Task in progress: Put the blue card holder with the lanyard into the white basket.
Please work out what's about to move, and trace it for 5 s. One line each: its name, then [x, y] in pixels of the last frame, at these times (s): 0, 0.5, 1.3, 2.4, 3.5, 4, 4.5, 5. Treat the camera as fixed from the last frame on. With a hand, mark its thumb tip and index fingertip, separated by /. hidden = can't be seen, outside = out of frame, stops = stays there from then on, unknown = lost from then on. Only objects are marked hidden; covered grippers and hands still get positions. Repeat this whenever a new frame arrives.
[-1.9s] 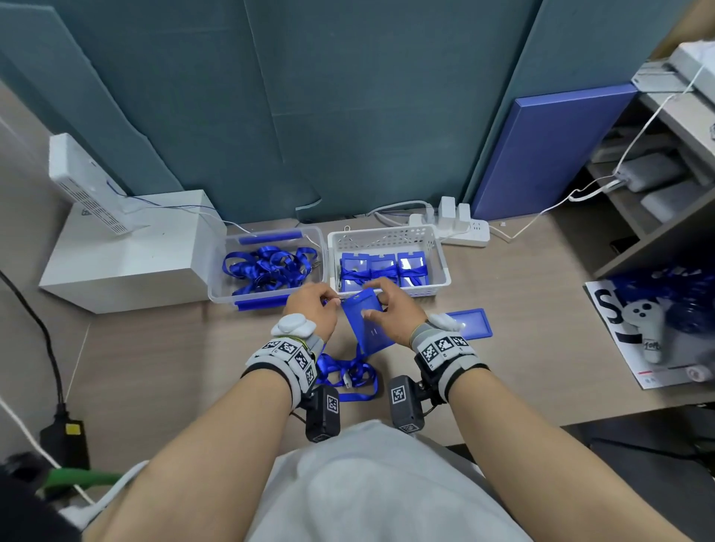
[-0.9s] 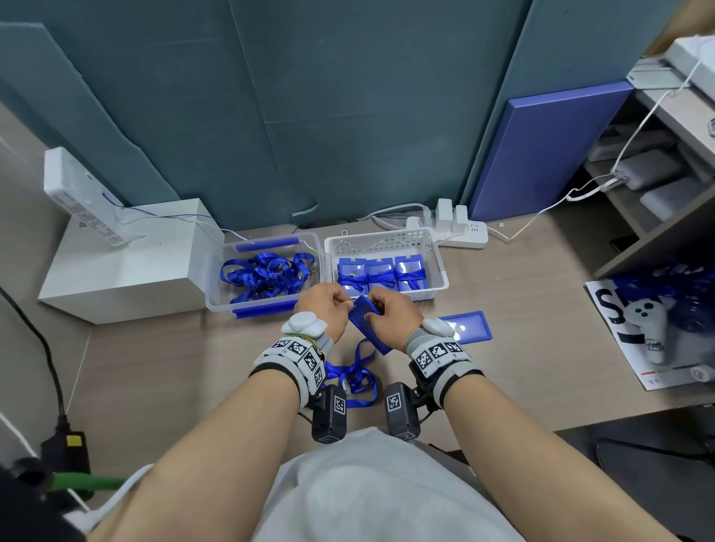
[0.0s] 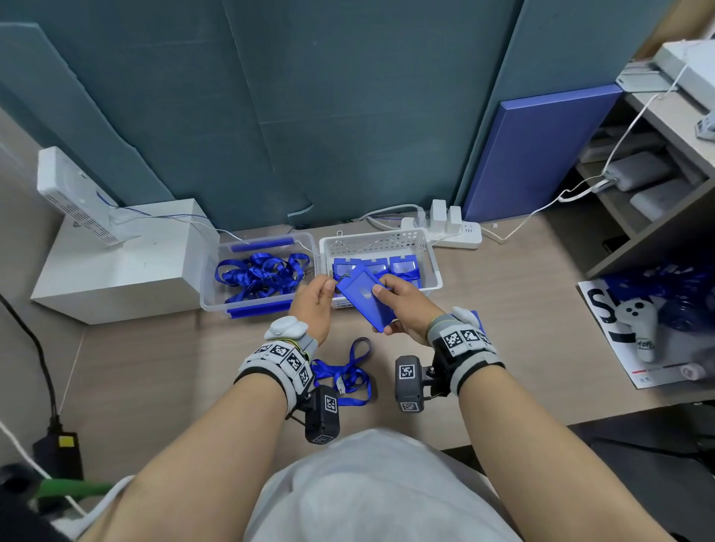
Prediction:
blue card holder: [366, 297] [369, 281] [369, 302] [364, 313] [399, 332] [417, 328] [406, 317] [432, 352]
blue lanyard: [347, 364] [353, 364] [336, 335] [349, 315] [363, 312] [380, 312] [389, 310] [407, 340]
blue lanyard: [349, 383] [349, 383] [350, 364] [342, 344] [300, 335] [298, 339] [336, 339] [328, 335]
left hand: [334, 279]/[338, 293] [352, 296]/[358, 311] [331, 285]/[343, 297] [345, 281]/[355, 288] [276, 323]/[290, 313] [262, 323]/[250, 324] [312, 347]/[313, 326] [351, 357]/[354, 355]
right hand: [374, 287]/[376, 297] [370, 284]/[379, 275] [375, 299]/[370, 292] [371, 307]/[355, 299] [392, 322]/[403, 310] [417, 317]/[430, 314] [402, 310]/[412, 309] [431, 347]/[447, 348]

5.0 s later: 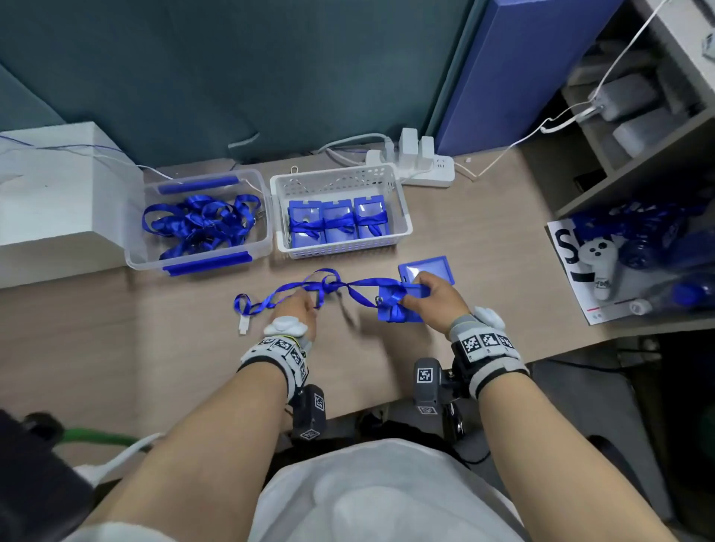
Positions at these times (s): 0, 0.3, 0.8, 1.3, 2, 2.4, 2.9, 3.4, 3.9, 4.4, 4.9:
blue card holder: [400, 304] [406, 308] [404, 310] [400, 291] [347, 315] [340, 315] [355, 299] [341, 274] [335, 258] [339, 266] [348, 276]
blue lanyard: [374, 293] [381, 294] [375, 300] [366, 273] [339, 309] [324, 314] [334, 302] [330, 278] [315, 322] [326, 258] [335, 258]
blue lanyard: [285, 295] [286, 292] [297, 295] [254, 311] [192, 350] stops
left hand: [314, 312]/[317, 310] [308, 294]/[306, 264] [285, 319]/[286, 310] [236, 333]/[205, 327] [325, 292]/[331, 291] [296, 292]/[328, 274] [294, 287]/[313, 279] [322, 283]/[333, 262] [328, 278]/[326, 287] [324, 265]/[324, 293] [322, 243]/[322, 256]
right hand: [400, 299]/[416, 298] [404, 304]/[422, 305] [402, 303]/[419, 306] [396, 278]/[409, 273] [338, 294]/[362, 300] [329, 277]/[357, 301] [333, 256]/[363, 280] [340, 229]/[353, 275] [355, 231]/[349, 266] [339, 237]/[342, 246] [343, 255]/[366, 256]

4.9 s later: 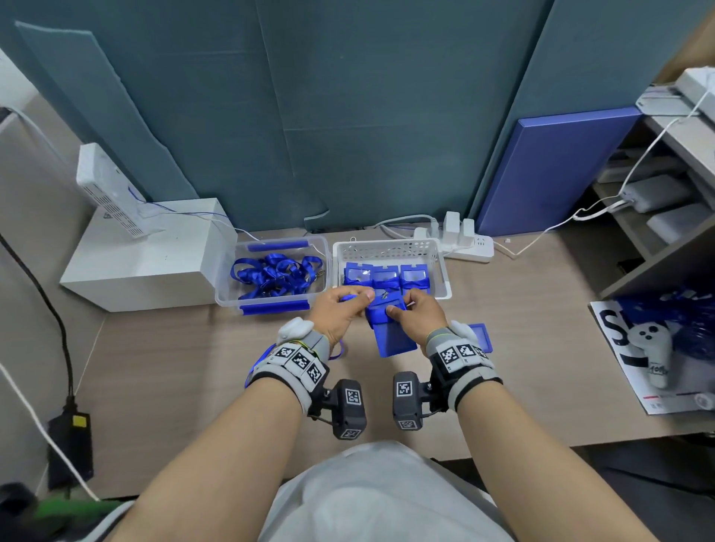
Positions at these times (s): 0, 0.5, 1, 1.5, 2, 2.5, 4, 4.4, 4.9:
blue card holder: [391, 326] [372, 328] [376, 334] [379, 329] [372, 326] [367, 319] [386, 276] [382, 276] [389, 288]
blue lanyard: [381, 308] [370, 311] [374, 314] [375, 318] [369, 320] [363, 315] [384, 274] [382, 272] [389, 283]
left hand: [372, 294]/[371, 305] [371, 318]/[367, 304] [364, 316]/[366, 308] [367, 334]/[368, 336] [361, 324]/[365, 328] [342, 312]/[355, 304] [362, 267]/[363, 258] [360, 261]/[367, 253] [376, 269]/[379, 264]
right hand: [387, 308]/[407, 310] [372, 327]/[372, 309] [376, 332]/[373, 314] [385, 326]/[385, 308] [368, 332]/[376, 319] [380, 325]/[384, 325] [406, 278]/[416, 275] [404, 288]/[404, 283] [417, 290]/[405, 289]

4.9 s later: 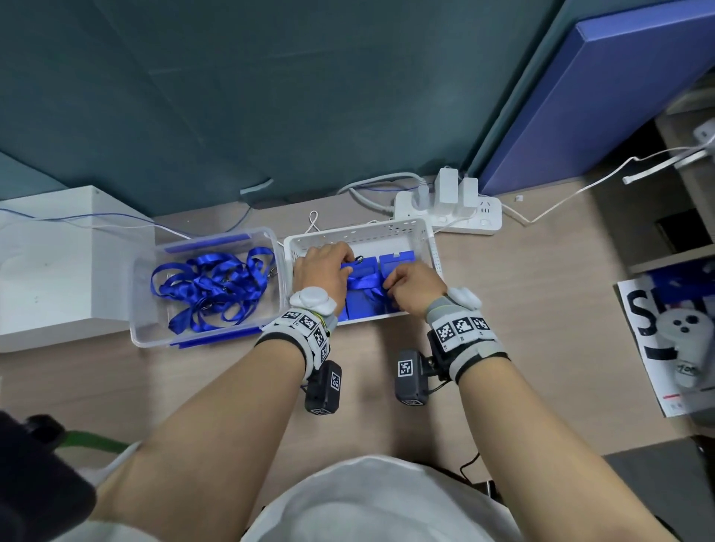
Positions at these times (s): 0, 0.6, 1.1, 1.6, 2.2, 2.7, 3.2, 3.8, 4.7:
blue card holder: [465, 362] [465, 362] [442, 371] [398, 375] [325, 408] [311, 416] [330, 405] [344, 406] [356, 428]
blue lanyard: [297, 429] [297, 429] [297, 429] [297, 429] [249, 405] [233, 407] [251, 428] [269, 451] [289, 481]
left hand: [346, 267]/[349, 259] [395, 306]/[407, 304] [422, 378]/[412, 343] [377, 369]/[382, 367] [250, 426]/[239, 412] [264, 392]/[275, 394] [298, 376]/[296, 383] [316, 374]/[309, 384] [323, 384]/[330, 388]
right hand: [401, 291]/[386, 294] [480, 306]/[469, 291] [450, 386]/[455, 364] [392, 375]/[397, 368] [323, 386]/[310, 367] [302, 386]/[292, 396] [309, 375]/[311, 383] [321, 387]/[330, 382] [320, 411]/[344, 403]

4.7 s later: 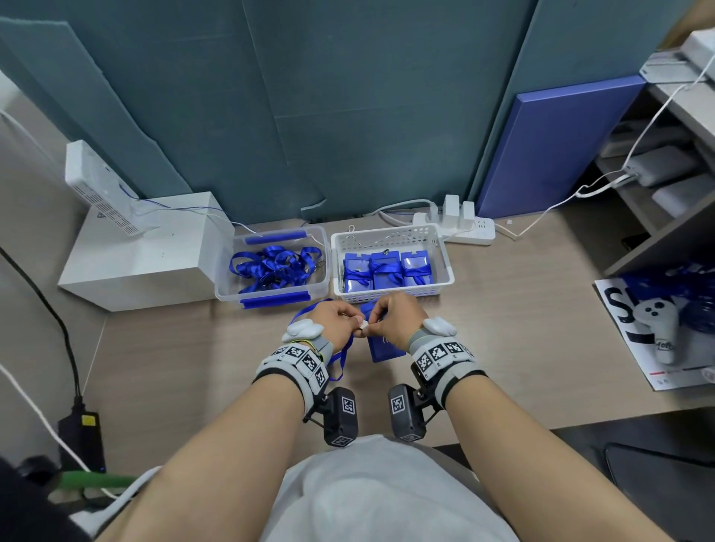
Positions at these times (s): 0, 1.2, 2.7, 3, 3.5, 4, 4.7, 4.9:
left hand: [358, 319]/[364, 320] [352, 323]/[359, 323] [342, 313]/[353, 313] [346, 319]/[343, 314] [353, 319]/[356, 315] [357, 319]/[360, 320] [356, 319]/[357, 322] [355, 321]/[356, 324]
right hand: [356, 335]/[374, 330] [360, 334]/[370, 330] [374, 322]/[373, 312] [381, 323]/[378, 300] [371, 323]/[367, 322] [372, 327]/[376, 322] stops

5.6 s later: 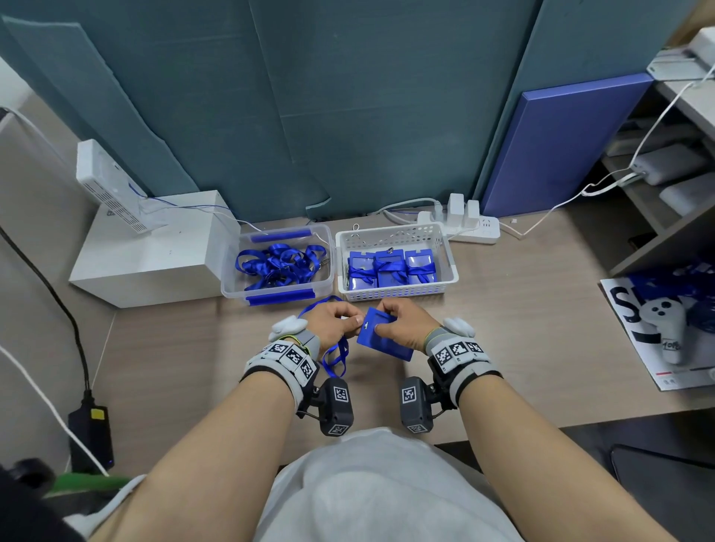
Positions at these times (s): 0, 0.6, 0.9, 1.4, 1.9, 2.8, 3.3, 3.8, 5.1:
blue card holder: [385, 334] [388, 335] [387, 337] [388, 340] [385, 338] [373, 303] [373, 277] [389, 295] [399, 283]
blue lanyard: [335, 354] [336, 355] [335, 356] [335, 357] [334, 356] [351, 336] [345, 333] [357, 320] [387, 282]
left hand: [360, 320]/[363, 321] [368, 329]/[365, 319] [366, 332]/[364, 321] [364, 332]/[367, 320] [362, 332]/[364, 321] [348, 312]/[357, 289] [355, 285]/[365, 291] [371, 278]/[384, 292] [389, 287]/[388, 307]
right hand: [379, 328]/[380, 326] [382, 330]/[384, 326] [381, 331]/[385, 328] [383, 334]/[385, 331] [379, 332]/[383, 329] [375, 303]/[375, 300] [383, 272]/[383, 272] [407, 289]/[389, 279] [412, 284]/[411, 270]

